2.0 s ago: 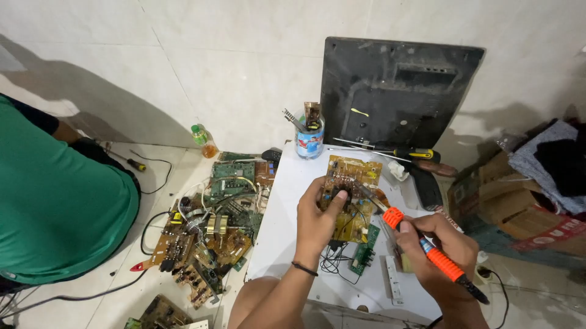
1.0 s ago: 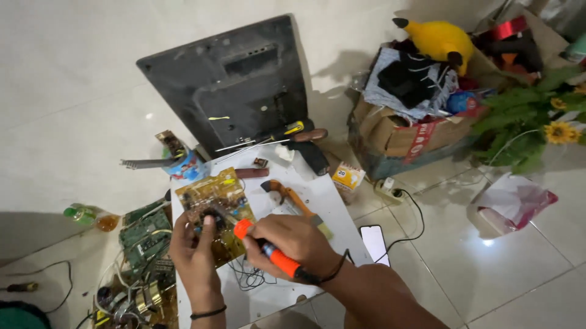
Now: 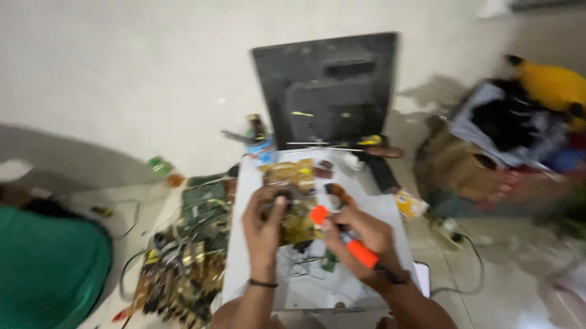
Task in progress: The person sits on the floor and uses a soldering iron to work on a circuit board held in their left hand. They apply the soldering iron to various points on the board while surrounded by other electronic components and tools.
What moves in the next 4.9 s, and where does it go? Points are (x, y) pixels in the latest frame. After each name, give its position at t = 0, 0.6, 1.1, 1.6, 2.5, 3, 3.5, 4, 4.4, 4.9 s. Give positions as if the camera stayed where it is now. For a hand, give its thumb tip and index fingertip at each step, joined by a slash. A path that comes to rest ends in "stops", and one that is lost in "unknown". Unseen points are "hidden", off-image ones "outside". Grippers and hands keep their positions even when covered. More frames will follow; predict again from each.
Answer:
right hand: (328, 227)/(330, 229) (339, 219)/(343, 231) (338, 217)/(343, 228) (338, 218)/(347, 231) (334, 216)/(341, 231) (328, 224)/(336, 219) (319, 231)/(325, 222) (327, 227)/(337, 223) stops

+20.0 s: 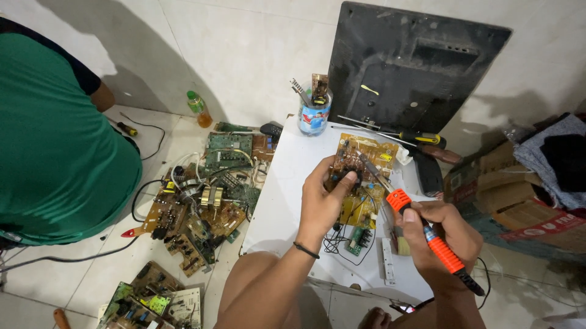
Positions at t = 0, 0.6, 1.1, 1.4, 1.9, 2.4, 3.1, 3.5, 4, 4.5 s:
right hand: (408, 214)/(415, 217) (407, 214)/(412, 217) (408, 213)/(416, 220) (408, 214)/(415, 218) (410, 213)/(416, 221) (408, 213)/(415, 220) (409, 216)/(418, 221) (413, 216)/(419, 221) (418, 213)/(427, 224) (417, 214)/(426, 227)

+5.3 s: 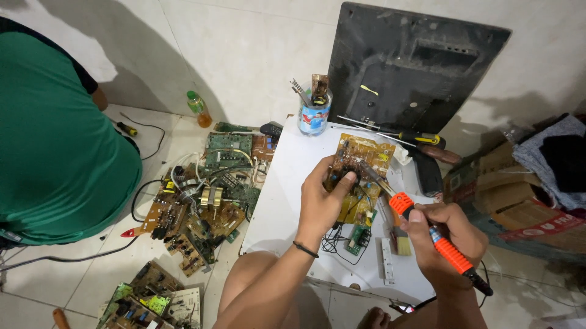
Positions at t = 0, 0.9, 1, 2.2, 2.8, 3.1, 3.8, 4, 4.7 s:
yellow-brown circuit board: (359, 178) (359, 179) (359, 179) (360, 180) (349, 176) stops
orange-handled soldering iron: (427, 228) (427, 227) (427, 227) (433, 227) (450, 230) (467, 242) (450, 248) stops
left hand: (352, 173)/(341, 159) (352, 173)/(343, 160) (352, 173)/(343, 160) (353, 174)/(341, 160) (338, 166)/(334, 155) (331, 162)/(326, 154) (335, 164)/(324, 151) stops
right hand: (417, 213)/(424, 223) (417, 212)/(425, 221) (418, 212)/(425, 222) (421, 210)/(428, 224) (442, 210)/(442, 216) (461, 220)/(457, 243) (439, 224)/(444, 249) stops

